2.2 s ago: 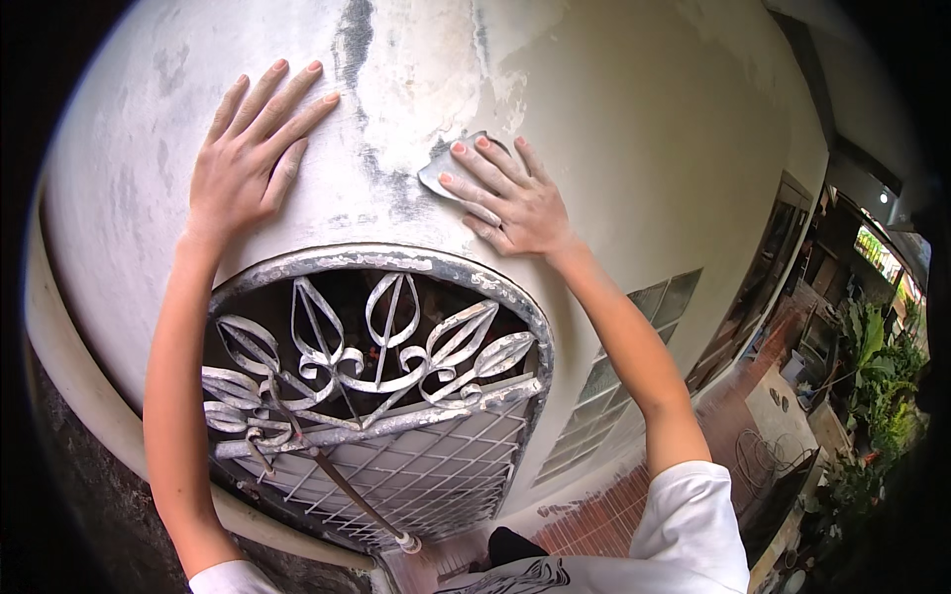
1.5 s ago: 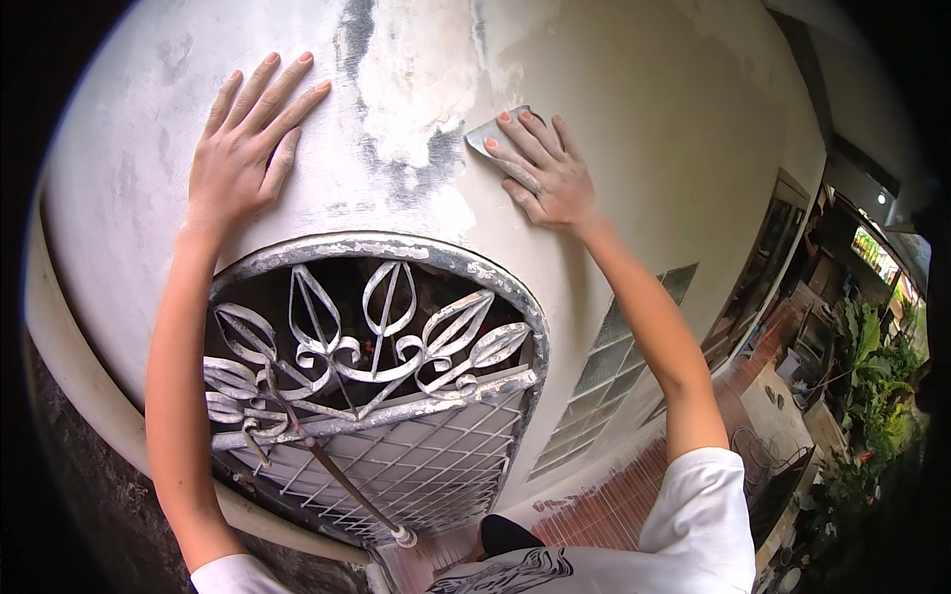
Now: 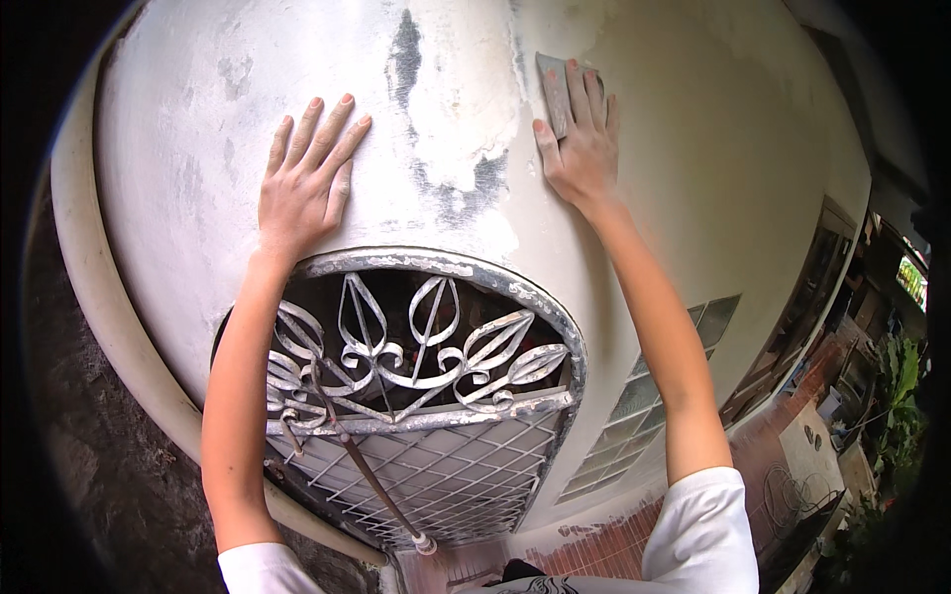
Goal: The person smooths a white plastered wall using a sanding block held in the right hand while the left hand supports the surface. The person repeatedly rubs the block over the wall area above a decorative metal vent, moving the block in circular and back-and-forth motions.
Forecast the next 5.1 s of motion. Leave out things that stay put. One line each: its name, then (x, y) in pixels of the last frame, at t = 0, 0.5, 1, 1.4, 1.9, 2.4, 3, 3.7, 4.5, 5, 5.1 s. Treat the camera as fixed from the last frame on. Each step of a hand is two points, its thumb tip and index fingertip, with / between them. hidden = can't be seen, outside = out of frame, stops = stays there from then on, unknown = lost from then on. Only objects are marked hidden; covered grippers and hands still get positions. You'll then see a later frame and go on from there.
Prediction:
grey sanding block: (569, 92) (574, 148) (601, 13) (553, 141) (541, 118) (545, 98) (556, 94) (499, 254) (484, 224) (515, 218) (501, 205)
left hand: (338, 167)/(367, 119) (434, 175)/(473, 129) (518, 242)/(557, 227) (453, 115)/(493, 94) (451, 69)/(482, 34) (427, 71)/(452, 36) (422, 72)/(449, 35) (405, 71)/(427, 31) (394, 68)/(416, 27) (427, 101)/(433, 48) (417, 103)/(427, 53)
right hand: (538, 124)/(550, 75) (560, 178)/(558, 133) (572, 26)/outside (546, 188)/(538, 140) (520, 152)/(517, 103) (530, 130)/(524, 82) (519, 136)/(519, 88) (501, 296)/(480, 256) (483, 271)/(470, 229) (507, 257)/(494, 217) (493, 246)/(482, 206)

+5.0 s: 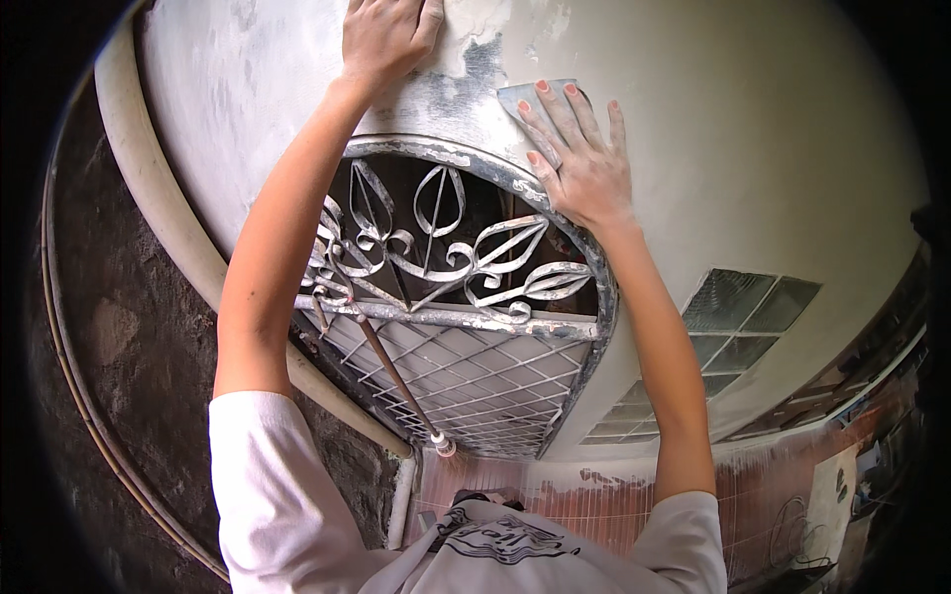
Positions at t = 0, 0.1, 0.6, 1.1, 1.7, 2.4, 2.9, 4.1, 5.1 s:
grey sanding block: (542, 114) (524, 98) (553, 134) (550, 109) (614, 225) (636, 291) (640, 267) (617, 188) (562, 149)
left hand: outside (418, 1)/outside (394, 57)/(395, 9) (398, 84)/(397, 35) (473, 149)/(491, 104) (557, 198)/(583, 157) (441, 151)/(461, 111) (451, 188)/(461, 149) (436, 181)/(455, 129)
right hand: (532, 156)/(516, 111) (515, 142)/(499, 98) (538, 175)/(532, 127) (533, 149)/(525, 101) (595, 248)/(595, 209) (621, 313)/(625, 298) (628, 307)/(623, 257) (589, 228)/(584, 184) (552, 194)/(525, 157)

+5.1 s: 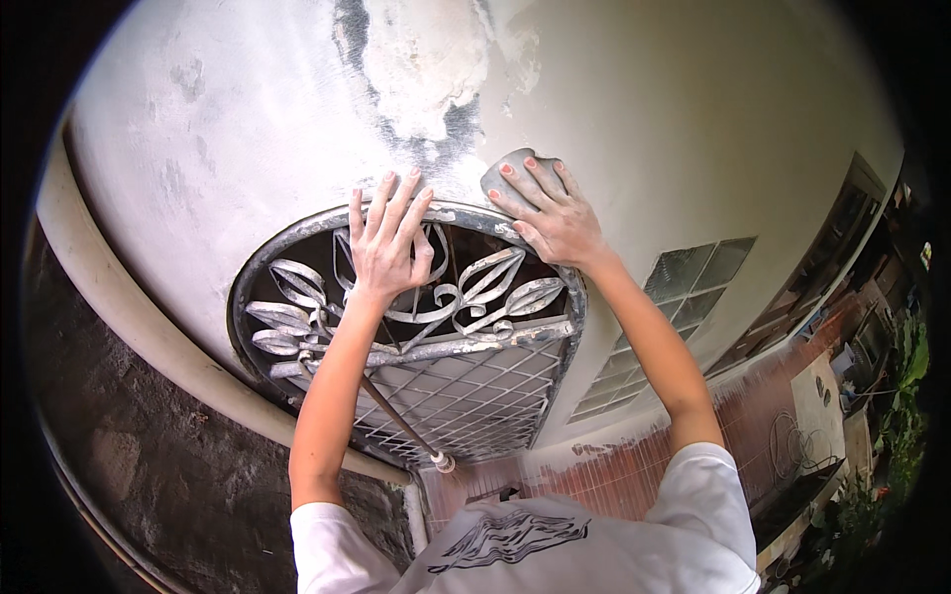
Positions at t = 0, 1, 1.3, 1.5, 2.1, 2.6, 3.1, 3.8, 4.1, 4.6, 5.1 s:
grey sanding block: (522, 181) (524, 126) (592, 223) (537, 104) (514, 111) outside outside outside outside hidden outside
left hand: (415, 234)/(431, 184) outside outside outside stops
right hand: (518, 223)/(490, 195) (507, 176)/(486, 141) (569, 250)/(561, 223) (517, 155)/(499, 117) (498, 157)/(475, 114) outside outside outside outside unknown

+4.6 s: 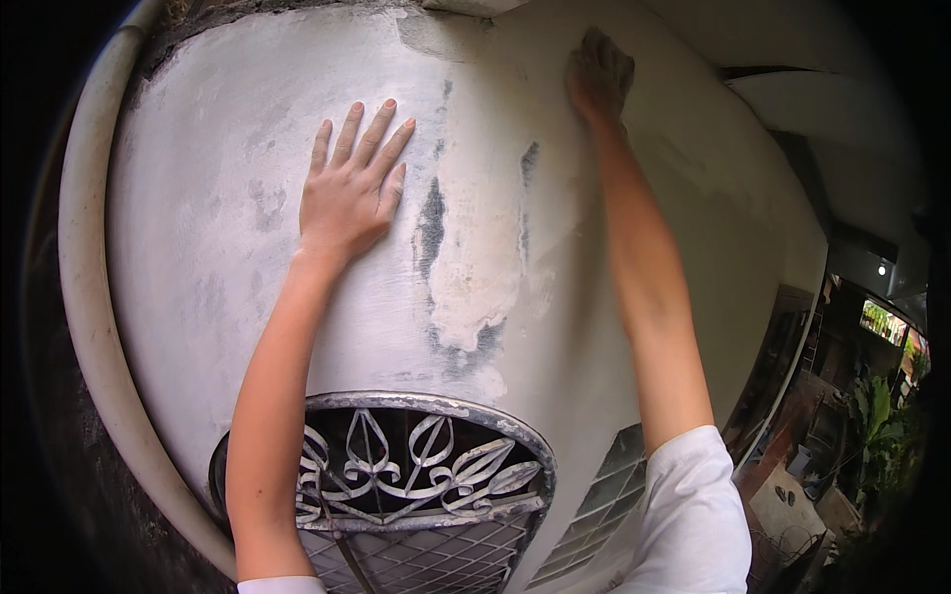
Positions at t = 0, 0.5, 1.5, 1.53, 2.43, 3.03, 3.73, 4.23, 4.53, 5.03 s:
grey sanding block: (606, 62) (673, 152) (584, 250) (594, 232) (574, 240) (535, 313) (542, 248) (565, 236) (478, 344) (598, 215)
left hand: (393, 169)/(409, 121) (366, 224)/(381, 172) (504, 305)/(531, 267) (503, 290)/(527, 251) (480, 227)/(492, 178) (425, 364)/(470, 344) (382, 288)/(417, 255) (382, 299)/(410, 258) (379, 311)/(400, 266) (386, 339)/(394, 291)
right hand: (570, 54)/(584, 28) (651, 129)/(663, 116) (554, 275)/(562, 234) (559, 259)/(568, 219) (546, 265)/(550, 228) (523, 358)/(509, 329) (509, 285)/(511, 242) (532, 264)/(541, 218) (474, 376)/(454, 348) (568, 217)/(588, 178)

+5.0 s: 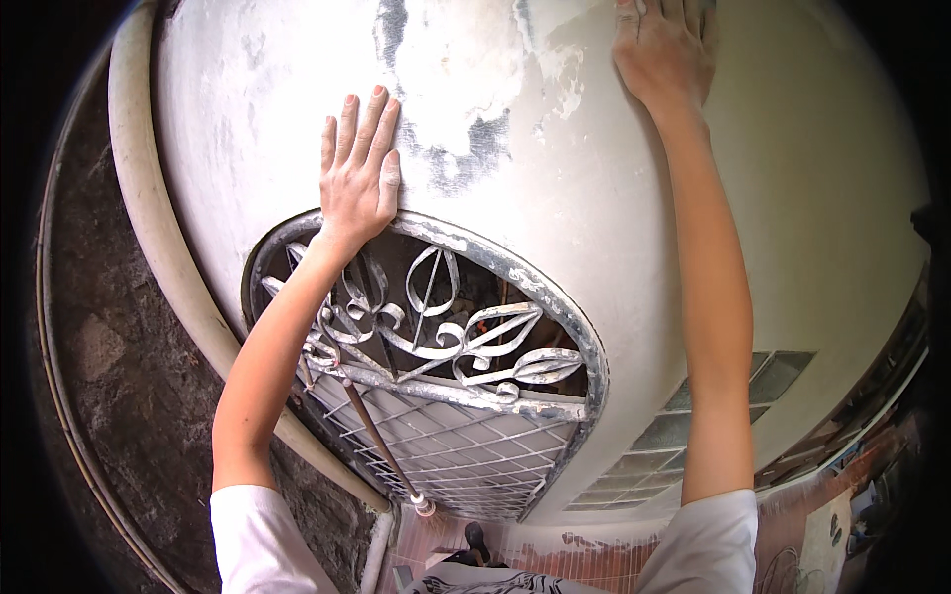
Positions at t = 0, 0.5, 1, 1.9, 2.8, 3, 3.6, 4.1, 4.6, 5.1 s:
grey sanding block: (666, 9) (584, 206) (584, 66) (703, 119) (636, 55) outside outside (826, 87) (624, 174) (787, 111)
left hand: (387, 156)/(392, 101) (386, 154)/(394, 101) (427, 170)/(424, 110) (575, 95)/(616, 64) (453, 143)/(498, 104) (396, 169)/(441, 145) (269, 169)/(267, 132) (231, 195)/(213, 179) (359, 87)/(342, 41) (268, 121)/(274, 82)
right hand: (618, 7)/outside (584, 247)/(552, 211) (567, 114)/(543, 62) (657, 157)/(667, 106) (616, 106)/(601, 52) outside outside (797, 61)/(818, 47) (605, 220)/(593, 169) (753, 95)/(772, 73)

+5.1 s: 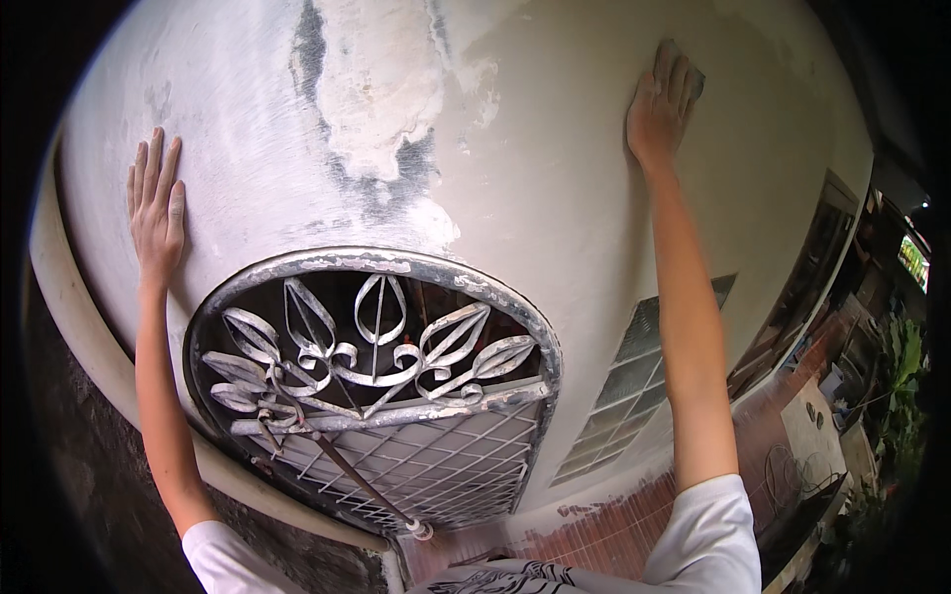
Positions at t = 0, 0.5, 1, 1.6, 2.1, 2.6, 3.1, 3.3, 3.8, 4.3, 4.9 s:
grey sanding block: (676, 80) (609, 205) (585, 248) (548, 418) (469, 482) (497, 497) (576, 374) (594, 234) (622, 255) (603, 255) (576, 310)
left hand: (177, 182)/(179, 137) (127, 208)/(127, 168) (113, 251)/(105, 217) (150, 230)/(124, 202) (332, 461)/(321, 440) (363, 488)/(356, 472) (395, 469)/(396, 450) (384, 484)/(398, 470) (331, 510)/(343, 501) (367, 506)/(381, 499) (431, 482)/(442, 477)
right hand: (643, 73)/(659, 48) (574, 233)/(586, 193) (549, 265)/(575, 225) (555, 433)/(546, 425) (470, 488)/(469, 483) (497, 505)/(496, 498) (567, 391)/(565, 380) (560, 258)/(585, 218) (590, 236)/(626, 219) (565, 258)/(597, 227) (546, 332)/(552, 295)

